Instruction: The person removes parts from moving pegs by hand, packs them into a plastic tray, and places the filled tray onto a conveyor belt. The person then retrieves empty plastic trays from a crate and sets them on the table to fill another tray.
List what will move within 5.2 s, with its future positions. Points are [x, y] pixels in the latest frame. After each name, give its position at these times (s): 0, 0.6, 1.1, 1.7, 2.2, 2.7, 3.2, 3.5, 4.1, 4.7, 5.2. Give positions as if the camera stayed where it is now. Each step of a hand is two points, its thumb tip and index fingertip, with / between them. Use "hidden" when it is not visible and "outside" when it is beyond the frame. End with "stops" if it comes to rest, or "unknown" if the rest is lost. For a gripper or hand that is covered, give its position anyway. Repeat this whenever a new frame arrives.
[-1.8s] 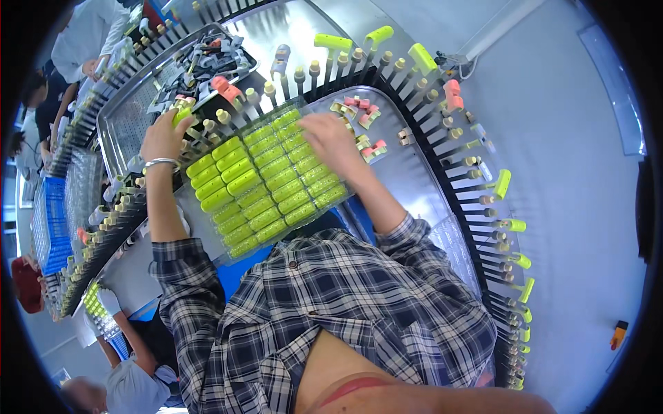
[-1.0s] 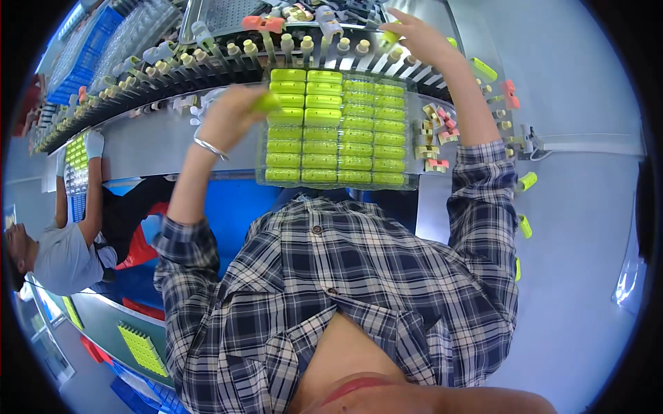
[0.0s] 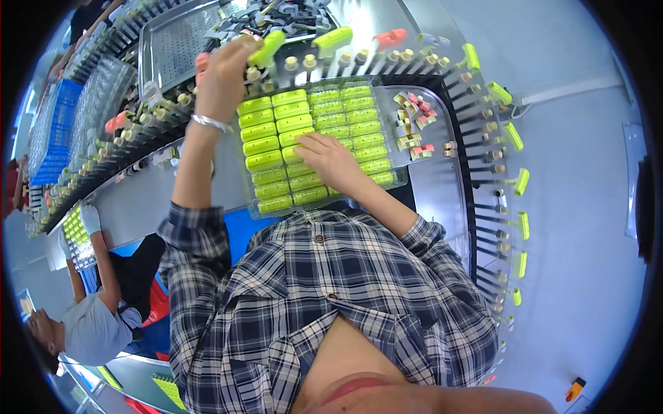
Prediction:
lime green plastic shell: [267, 49] [199, 90] [153, 89] [101, 125] [277, 176] [289, 170] stops
lime green plastic shell: [334, 38] [235, 71] [186, 95] [304, 167] [304, 172] [325, 170] stops
lime green plastic shell: hidden hidden hidden hidden [288, 45] [213, 74] [196, 71] [187, 100] [255, 215] stops
lime green plastic shell: hidden hidden hidden hidden [350, 40] [267, 46] [237, 75] [240, 92] [301, 190] hidden hidden
lime green plastic shell: hidden hidden hidden hidden hidden hidden hidden hidden [281, 51] [188, 105] [136, 140]
lime green plastic shell: hidden hidden hidden hidden hidden hidden hidden hidden [345, 43] [221, 97] [159, 157]
left hand: [240, 66]/[258, 46] [193, 97]/[200, 79] [153, 91]/[149, 72] [105, 130]/[101, 113] [286, 183]/[290, 169] [197, 75]/[217, 53] [188, 75]/[192, 55] [180, 110]/[180, 87] [247, 165]/[244, 141] [182, 119]/[181, 102] [137, 145]/[133, 138]
right hand: [313, 160]/[303, 148] [248, 73]/[241, 67] [193, 89]/[188, 87] [315, 177]/[305, 159] [324, 179]/[316, 166] [272, 52]/[270, 41] [238, 64]/[238, 60] [247, 103]/[236, 83] [314, 200]/[306, 187] [226, 106]/[229, 87] [175, 146]/[157, 135]

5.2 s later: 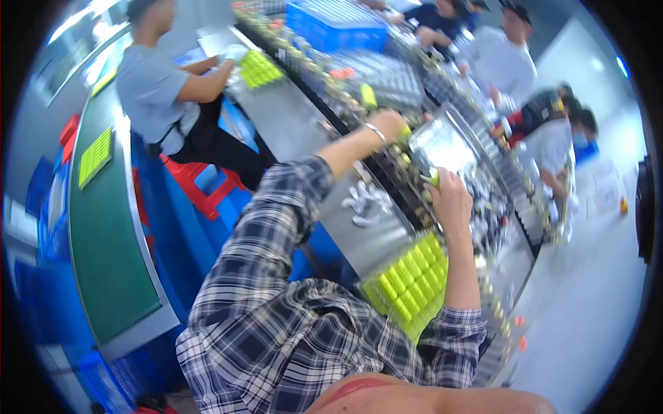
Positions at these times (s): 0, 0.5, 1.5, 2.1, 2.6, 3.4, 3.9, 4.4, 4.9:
lime green plastic shell: [404, 131] [400, 260] [406, 264] stops
lime green plastic shell: [433, 179] [420, 283] [414, 285] stops
lime green plastic shell: hidden hidden [518, 281] [484, 245] [488, 249] [452, 257] [456, 254] stops
lime green plastic shell: hidden hidden [526, 300] [526, 300] [503, 287] [462, 266] [460, 261] [469, 267] [469, 267]
lime green plastic shell: hidden hidden hidden hidden hidden [541, 315] [541, 315] [515, 283] [510, 260]
lime green plastic shell: hidden hidden hidden hidden hidden [501, 361] [501, 361] [524, 294] [505, 264]
left hand: [397, 131]/[402, 126] [377, 260]/[397, 249] [479, 252]/[487, 248] [471, 242]/[483, 238] [473, 246]/[488, 242] [442, 255]/[449, 252] [499, 259]/[505, 259] [491, 264]/[501, 267] [486, 247]/[494, 247]
right hand: [431, 186]/[441, 172] [402, 287]/[416, 279] [444, 297]/[451, 292] [475, 295]/[482, 292] [487, 262]/[491, 262] [453, 271]/[460, 261] [453, 264]/[455, 258] [512, 297]/[518, 299] [496, 267]/[503, 264]

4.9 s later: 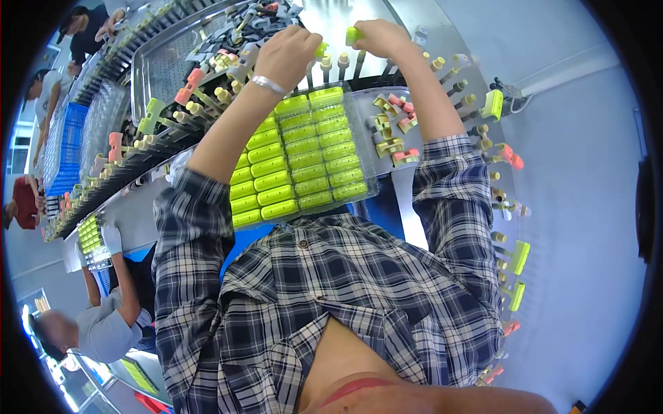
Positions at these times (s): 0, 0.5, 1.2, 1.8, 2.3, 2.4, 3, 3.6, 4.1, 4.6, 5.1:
lime green plastic shell: [320, 49] [297, 108] [295, 108] [293, 107] [293, 107] [293, 107] [293, 107] [293, 107] [293, 107] [293, 107] hidden
lime green plastic shell: [353, 35] [313, 73] [321, 85] [329, 98] [329, 98] [329, 98] [329, 98] [329, 98] [329, 98] [329, 98] hidden
lime green plastic shell: hidden [445, 51] [380, 28] [301, 36] [307, 114] [303, 116] hidden hidden [294, 120] hidden hidden
lime green plastic shell: hidden hidden [481, 99] [435, 42] [413, 40] [368, 73] hidden hidden [329, 113] [329, 113] hidden
lime green plastic shell: hidden hidden hidden hidden hidden [445, 50] [445, 50] [273, 42] [265, 51] [309, 132] [305, 123]
lime green plastic shell: hidden hidden hidden hidden hidden hidden [512, 193] [512, 193] [465, 89] [415, 72] [330, 118]
left hand: [310, 56]/[316, 44] [291, 118]/[294, 103] [349, 42]/[366, 26] [299, 52]/[300, 35] [302, 126]/[303, 110] [301, 127]/[301, 112] [334, 61]/[336, 46] [244, 51]/[260, 33] [260, 67]/[260, 48] [312, 142]/[315, 120] [304, 129]/[307, 113]
right hand: [356, 45]/[360, 33] [318, 81]/[316, 65] [360, 104]/[358, 90] [435, 53]/[444, 47] [409, 55]/[409, 43] [371, 84]/[371, 63] [345, 115]/[342, 100] [458, 130]/[464, 116] [462, 98]/[465, 87] [422, 86]/[424, 74] [339, 131]/[339, 113]

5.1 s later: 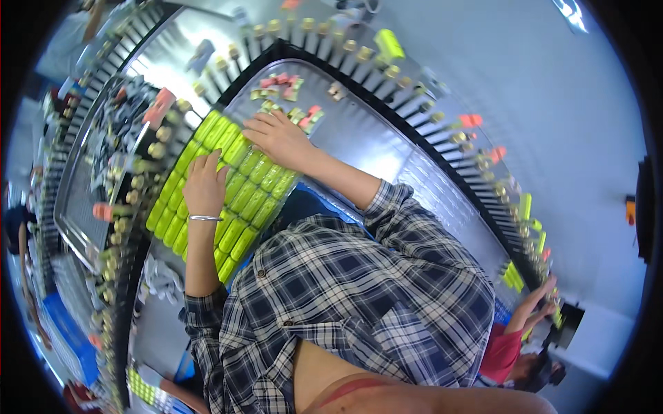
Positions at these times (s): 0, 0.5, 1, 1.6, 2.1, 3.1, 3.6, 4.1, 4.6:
lime green plastic shell: [237, 148] hidden hidden [245, 132] [245, 132] hidden hidden hidden hidden
lime green plastic shell: [390, 43] [266, 16] [170, 35] [220, 158] [248, 158] hidden hidden hidden hidden
lime green plastic shell: hidden [515, 141] [467, 89] [461, 114] [262, 137] [194, 244] [194, 244] [194, 244] hidden
lime green plastic shell: hidden hidden hidden hidden [468, 120] [153, 59] [168, 109] [190, 159] [214, 203]
lime green plastic shell: hidden hidden hidden hidden [488, 161] [215, 35] [239, 29] [236, 103] [242, 183]
left hand: [227, 166]/[222, 150] [249, 14]/outside [166, 42]/[166, 27] [226, 168]/[213, 148] [245, 172]/[240, 152] [146, 78]/[165, 35] [197, 27]/[189, 20] [184, 29]/[185, 26] [221, 207]/[205, 196]
right hand: [260, 147]/[249, 132] [330, 123]/[327, 102] [471, 95]/[478, 84] [466, 120]/[470, 106] [281, 139]/[268, 123] [232, 20]/[205, 18] [246, 25]/[246, 21] [242, 33]/[236, 27] [255, 181]/[237, 173]

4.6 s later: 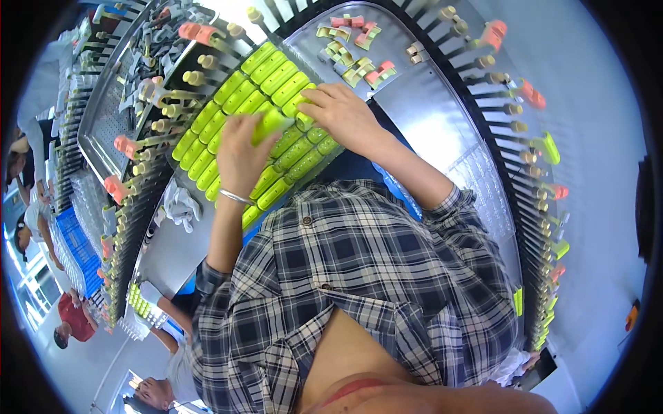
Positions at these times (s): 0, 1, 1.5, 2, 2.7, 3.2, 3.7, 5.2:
stack of clear plastic trays with green parts: [257, 129] [257, 129] [257, 129] [257, 129] [257, 129] [257, 129] [257, 129] [383, 84]
lime green plastic shell: [306, 116] hidden hidden [321, 97] hidden hidden hidden hidden
lime green plastic shell: [550, 148] [503, 27] outside [297, 128] [327, 124] hidden hidden hidden
lime green plastic shell: hidden [574, 172] [520, 88] [494, 66] [333, 93] hidden hidden hidden
lime green plastic shell: hidden hidden hidden hidden [522, 125] [496, 96] [504, 62] hidden
lime green plastic shell: hidden hidden hidden hidden [532, 168] [511, 138] hidden hidden
left hand: [275, 131]/[262, 113] [464, 16]/outside outside [293, 140]/[284, 119] [328, 110]/[333, 87] [482, 83]/[502, 83] [485, 53]/[493, 37] outside
right hand: [319, 119]/[305, 104] [531, 145]/[540, 139] [521, 87]/[524, 83] [476, 68]/[483, 52] [384, 126]/[388, 110] [512, 140]/[517, 127] [497, 103]/[499, 98] [441, 130]/[436, 120]

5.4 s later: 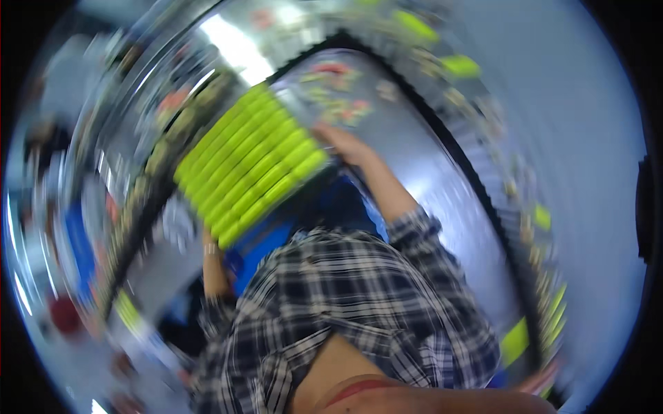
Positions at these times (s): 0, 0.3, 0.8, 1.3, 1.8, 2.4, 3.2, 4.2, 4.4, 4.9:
stack of clear plastic trays with green parts: [252, 166] [478, 233] [473, 264] [437, 271] [227, 313] [166, 354] [120, 325] [108, 353] [112, 359] [100, 328]
left hand: [199, 247]/[208, 243] [389, 195]/[387, 203] [425, 217]/[412, 229] [369, 251]/[368, 254] [196, 342]/[205, 331] [204, 381]/[198, 366] [145, 364]/[142, 349] [142, 388]/[140, 376] [141, 390]/[138, 377] [219, 394]/[219, 384]
right hand: [302, 133]/[292, 137] [490, 252]/[477, 243] [488, 290]/[477, 280] [472, 275]/[460, 262] [301, 262]/[281, 260] [136, 306]/[143, 311] [156, 332]/[160, 328] [138, 362]/[138, 349] [146, 369]/[141, 357] [185, 367]/[175, 362]

